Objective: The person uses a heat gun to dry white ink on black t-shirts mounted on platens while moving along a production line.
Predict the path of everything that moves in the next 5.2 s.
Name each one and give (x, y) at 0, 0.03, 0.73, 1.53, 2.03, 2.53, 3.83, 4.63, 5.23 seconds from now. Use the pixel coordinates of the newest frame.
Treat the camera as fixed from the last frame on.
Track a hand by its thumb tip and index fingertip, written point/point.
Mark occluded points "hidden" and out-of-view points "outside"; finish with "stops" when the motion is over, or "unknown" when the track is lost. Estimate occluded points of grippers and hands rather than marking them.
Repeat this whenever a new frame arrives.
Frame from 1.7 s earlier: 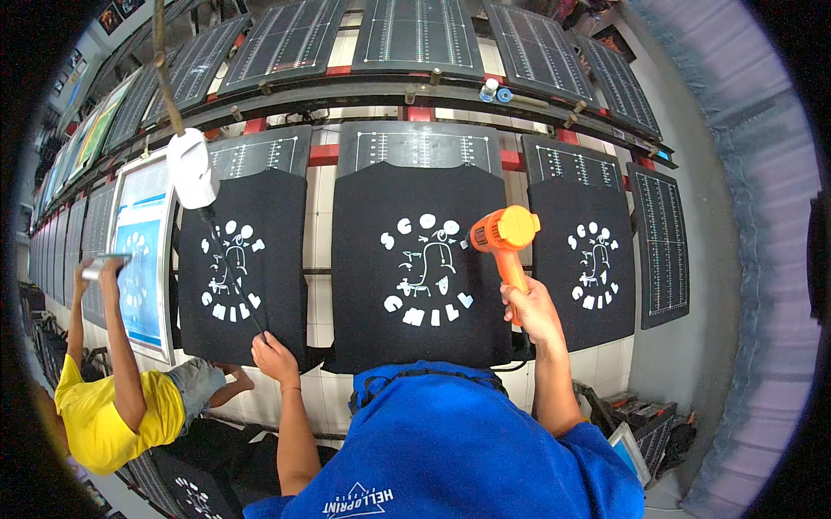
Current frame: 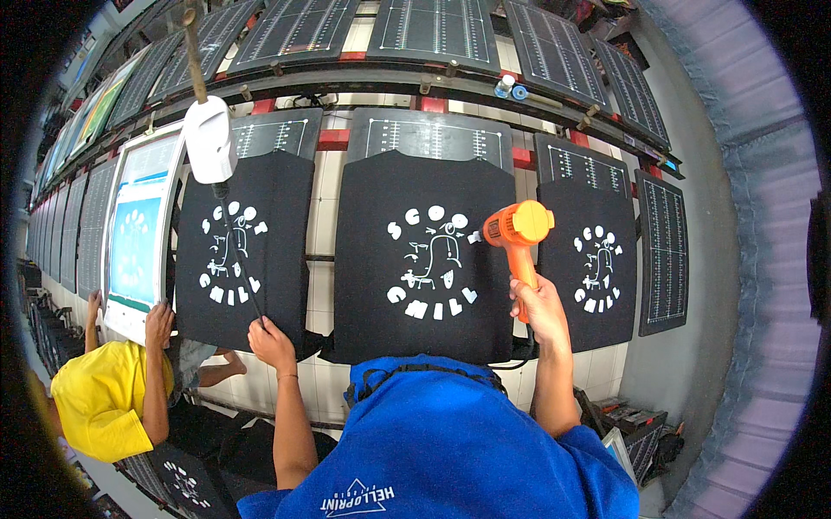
orange heat gun: (517, 231) (514, 230) (493, 221) (488, 208) (492, 195) (488, 196) (456, 212) (460, 198) (463, 189)
white extension socket with black power cord: (210, 140) (213, 138) (224, 127) (215, 138) (168, 164) (78, 213) (124, 190) (118, 200) (117, 196)
left hand: (264, 318)/(261, 322) (264, 318)/(261, 322) (265, 318)/(263, 322) (264, 319)/(262, 323) (216, 334)/(218, 337) (161, 330)/(160, 334) (188, 323)/(182, 328) stops
right hand: (513, 282)/(512, 285) (512, 281)/(510, 284) (496, 276)/(494, 275) (490, 258)/(487, 262) (487, 239)/(484, 248) (484, 240)/(481, 249) (460, 264)/(457, 266) (463, 246)/(460, 252) (463, 236)/(461, 243)

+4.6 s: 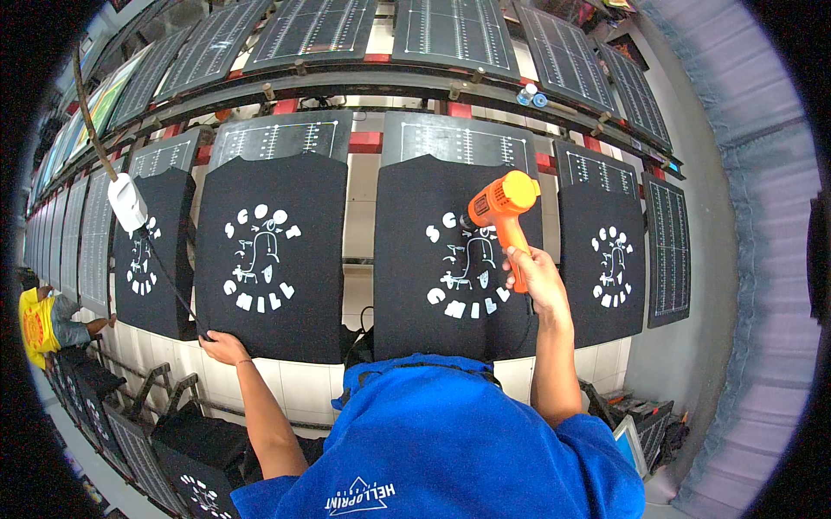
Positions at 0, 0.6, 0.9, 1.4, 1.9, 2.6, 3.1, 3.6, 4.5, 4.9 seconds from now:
orange heat gun: (504, 204) (505, 195) (506, 198) (503, 207) (482, 203) (481, 200) (482, 208) (460, 210) (459, 216) (483, 228)
white extension socket with black power cord: (127, 202) (127, 199) (136, 191) (137, 192) (132, 191) (136, 186) (143, 179) (166, 182) (157, 168) (154, 168)
left hand: (207, 331)/(199, 336) (208, 331)/(200, 336) (208, 331)/(200, 336) (208, 331)/(200, 336) (208, 331)/(200, 335) (208, 331)/(200, 336) (212, 334)/(203, 336) (230, 334)/(218, 347) stops
right hand: (508, 249)/(503, 254) (507, 240)/(502, 246) (507, 241)/(503, 248) (506, 254)/(503, 258) (491, 247)/(487, 254) (486, 249)/(482, 251) (490, 256)/(486, 259) (479, 254)/(476, 259) (478, 265)/(475, 266) (496, 277)/(491, 279)

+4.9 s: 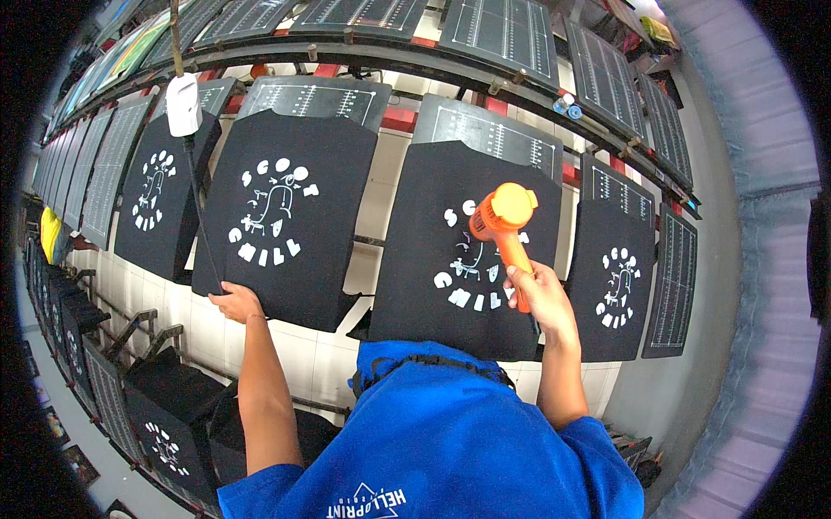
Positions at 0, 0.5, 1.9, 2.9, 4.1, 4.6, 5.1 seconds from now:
orange heat gun: (504, 217) (501, 220) (497, 247) (497, 253) (513, 266) (518, 263) (519, 246)
right hand: (509, 267)/(503, 270) (507, 270)/(503, 271) (510, 295)/(503, 298) (505, 306)/(500, 308) (520, 316)/(515, 316) (522, 316)/(516, 314) (521, 297)/(513, 297)

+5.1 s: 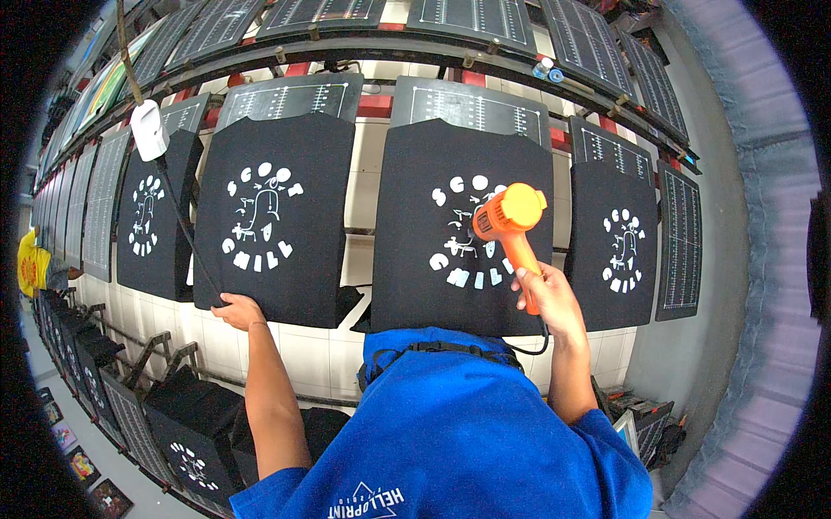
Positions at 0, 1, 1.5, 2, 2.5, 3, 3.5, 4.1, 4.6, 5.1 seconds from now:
orange heat gun: (510, 218) (514, 201) (504, 194) (519, 183) (534, 199) (531, 208) (532, 216) (527, 237) (528, 248) (469, 247)
white extension socket with black power cord: (149, 131) (152, 133) (156, 143) (159, 125) (144, 124) (148, 125) (151, 122) (151, 109) (161, 103) (164, 99)
left hand: (222, 294)/(212, 308) (221, 297)/(213, 308) (223, 298)/(214, 308) (203, 295)/(196, 300) (201, 284)/(195, 291) (203, 285)/(196, 290) (203, 284)/(196, 290) (204, 283)/(197, 288) (205, 283)/(198, 286) (212, 287)/(199, 294)
right hand: (518, 270)/(511, 271) (521, 250)/(514, 252) (508, 243)/(502, 247) (513, 233)/(510, 228) (526, 246)/(521, 243) (526, 256)/(519, 255) (526, 264)/(521, 261) (523, 287)/(517, 283) (523, 299)/(519, 292) (479, 303)/(473, 299)

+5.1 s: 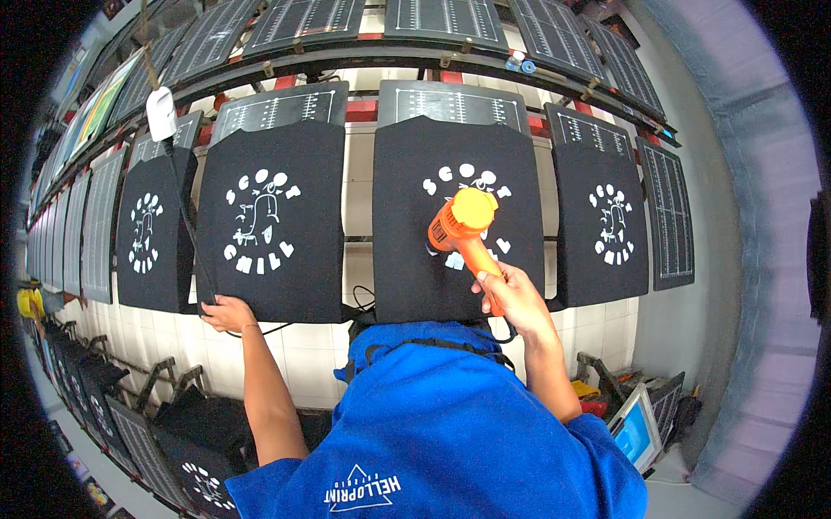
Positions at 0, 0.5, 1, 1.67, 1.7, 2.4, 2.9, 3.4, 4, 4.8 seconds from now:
orange heat gun: (464, 224) (460, 232) (455, 223) (476, 241) (478, 241) (484, 242) (495, 249) (488, 250) (509, 246) (524, 238)
white extension socket with black power cord: (161, 114) (193, 102) (191, 95) (189, 96) (187, 97) (181, 99) (179, 99) (173, 103) (169, 106) (166, 107)
left hand: (215, 296)/(202, 305) (242, 301)/(227, 314) stops
right hand: (478, 276)/(472, 275) (480, 282)/(475, 279) (475, 272)/(473, 272) (492, 291)/(488, 284) (494, 290)/(489, 284) (499, 295)/(493, 286) (508, 300)/(502, 294) (503, 299)/(498, 294) (521, 294)/(514, 290) (531, 286)/(525, 283)

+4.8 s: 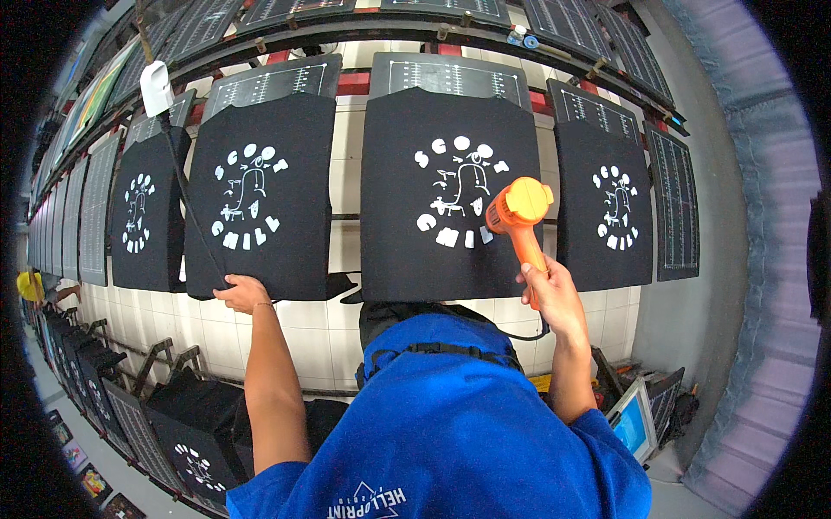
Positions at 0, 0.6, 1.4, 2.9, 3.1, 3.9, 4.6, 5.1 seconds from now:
orange heat gun: (519, 213) (520, 216) (536, 221) (539, 206) (534, 201) (485, 141) (442, 137) (459, 126)
white extension socket with black power cord: (156, 88) (157, 90) (154, 94) (151, 99) (149, 105) (123, 136) (134, 145) (133, 150)
left hand: (227, 277)/(216, 292) (227, 278)/(216, 292) (226, 277)/(215, 292) (226, 279)/(216, 292) (226, 280)/(215, 293) (185, 277)/(184, 284) stops
right hand: (526, 265)/(520, 262) (529, 266)/(522, 262) (542, 271)/(534, 270) (544, 253)/(535, 250) (539, 249)/(530, 248) (488, 185)/(483, 190) (448, 185)/(445, 190) (459, 172)/(456, 178)

